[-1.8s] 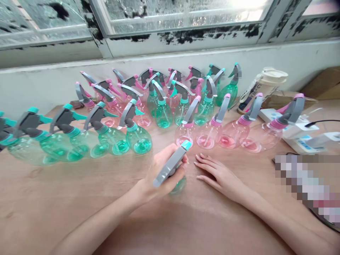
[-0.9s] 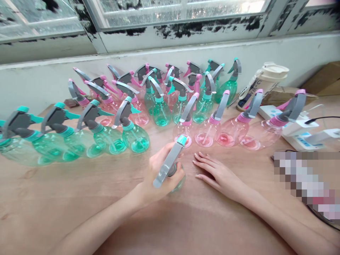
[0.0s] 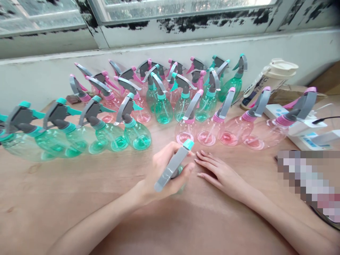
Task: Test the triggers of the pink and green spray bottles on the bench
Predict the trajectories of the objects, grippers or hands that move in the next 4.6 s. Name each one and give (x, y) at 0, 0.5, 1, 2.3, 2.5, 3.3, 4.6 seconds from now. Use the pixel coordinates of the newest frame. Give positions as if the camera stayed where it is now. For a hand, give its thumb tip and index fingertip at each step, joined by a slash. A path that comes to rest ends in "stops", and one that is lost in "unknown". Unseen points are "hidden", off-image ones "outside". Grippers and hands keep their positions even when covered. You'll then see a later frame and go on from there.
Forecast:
left hand: (189, 163)/(190, 157) (185, 161)/(192, 146) (186, 161)/(191, 146) (184, 160)/(187, 147) (183, 160)/(187, 147) (184, 159)/(188, 147) (187, 160)/(187, 159)

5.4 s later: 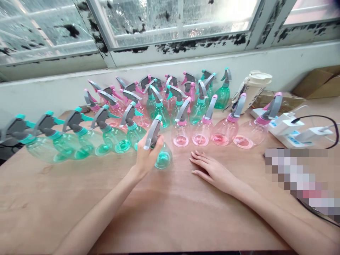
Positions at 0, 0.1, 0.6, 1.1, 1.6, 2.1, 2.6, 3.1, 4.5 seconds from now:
green spray bottle: (159, 145) (159, 141) (159, 128) stops
pink spray bottle: (181, 126) (181, 126) (181, 126) (181, 126) (180, 125) (182, 139) (173, 164) (175, 162) (174, 160)
left hand: (162, 138)/(164, 136) (161, 133)/(161, 135) (161, 117)/(158, 123) (153, 148)/(142, 130) (190, 135)/(191, 125) (184, 151)/(189, 137) (159, 193)/(156, 167) (184, 162)/(188, 140) (181, 154)/(183, 137)
right hand: (195, 172)/(188, 160) (195, 171)/(188, 160) (194, 171)/(188, 160) (195, 172)/(189, 160) (193, 171)/(188, 160) (201, 161)/(198, 153) (203, 160)/(200, 153) (201, 162)/(198, 154) (197, 167)/(195, 155)

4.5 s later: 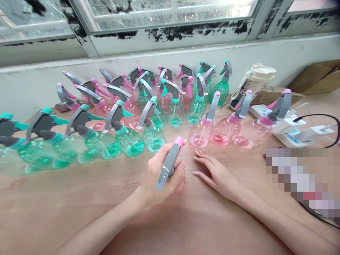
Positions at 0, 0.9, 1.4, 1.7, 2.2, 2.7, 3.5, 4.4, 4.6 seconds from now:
pink spray bottle: (173, 172) (172, 172) (173, 171) (172, 167) (170, 165) (166, 166) (167, 159) stops
left hand: (181, 164)/(182, 144) (183, 162)/(185, 150) (182, 161)/(184, 145) (179, 159)/(182, 142) (178, 157)/(181, 140) (178, 156)/(177, 151) (174, 151)/(175, 138) stops

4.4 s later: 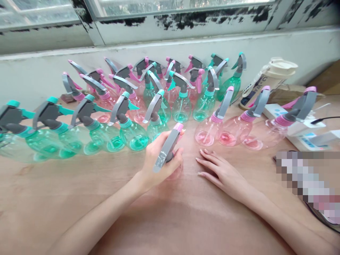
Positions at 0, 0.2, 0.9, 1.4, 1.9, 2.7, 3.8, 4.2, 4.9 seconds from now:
pink spray bottle: (172, 156) (171, 156) (172, 156) (172, 157) (172, 159) (185, 132) (184, 120) stops
pink spray bottle: (211, 123) (211, 123) (211, 123) (211, 123) (211, 123) (211, 123) (211, 123) (219, 146) (183, 181)
left hand: (179, 148)/(181, 135) (179, 148)/(181, 135) (178, 149)/(180, 136) (180, 150)/(180, 139) (176, 155)/(172, 134) (189, 133)/(184, 125) (173, 178)/(172, 161) (195, 179)/(191, 156) (196, 179)/(198, 159)
right hand: (202, 173)/(197, 160) (202, 173)/(197, 160) (202, 173)/(197, 160) (202, 173)/(197, 160) (201, 172)/(195, 160) (204, 168)/(199, 160) (207, 122)/(216, 115) (212, 151)/(224, 145) (176, 210)/(183, 174)

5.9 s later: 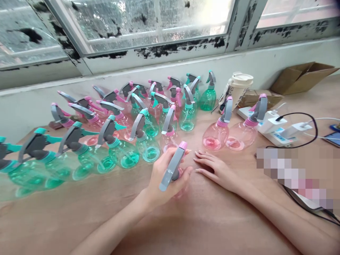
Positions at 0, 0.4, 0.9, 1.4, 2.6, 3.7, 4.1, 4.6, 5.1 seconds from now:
left hand: (189, 168)/(189, 154) (186, 163)/(188, 158) (183, 162)/(187, 147) (185, 162)/(188, 148) (183, 163)/(186, 149) (184, 162)/(187, 151) stops

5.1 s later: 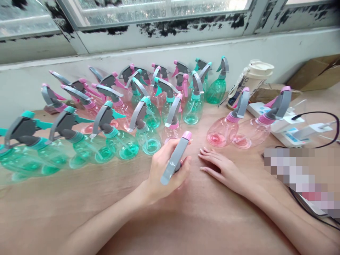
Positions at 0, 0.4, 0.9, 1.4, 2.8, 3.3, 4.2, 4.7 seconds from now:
pink spray bottle: (178, 166) (179, 167) (179, 167) (179, 167) (201, 149) (200, 129) (204, 128) (204, 128)
pink spray bottle: (226, 124) (226, 124) (226, 124) (226, 124) (226, 124) (226, 124) (232, 127) (207, 196)
left hand: (188, 156)/(191, 147) (187, 157)/(190, 146) (187, 157)/(190, 148) (188, 156)/(186, 156) (162, 185)/(160, 167) (164, 189)/(164, 176) (183, 190)/(182, 176) (222, 201)/(212, 161)
right hand: (204, 168)/(197, 156) (204, 169)/(197, 156) (204, 169)/(198, 157) (204, 168)/(198, 157) (195, 157)/(206, 142) (192, 135)/(202, 124) (223, 126)/(231, 125) (196, 196)/(205, 191)

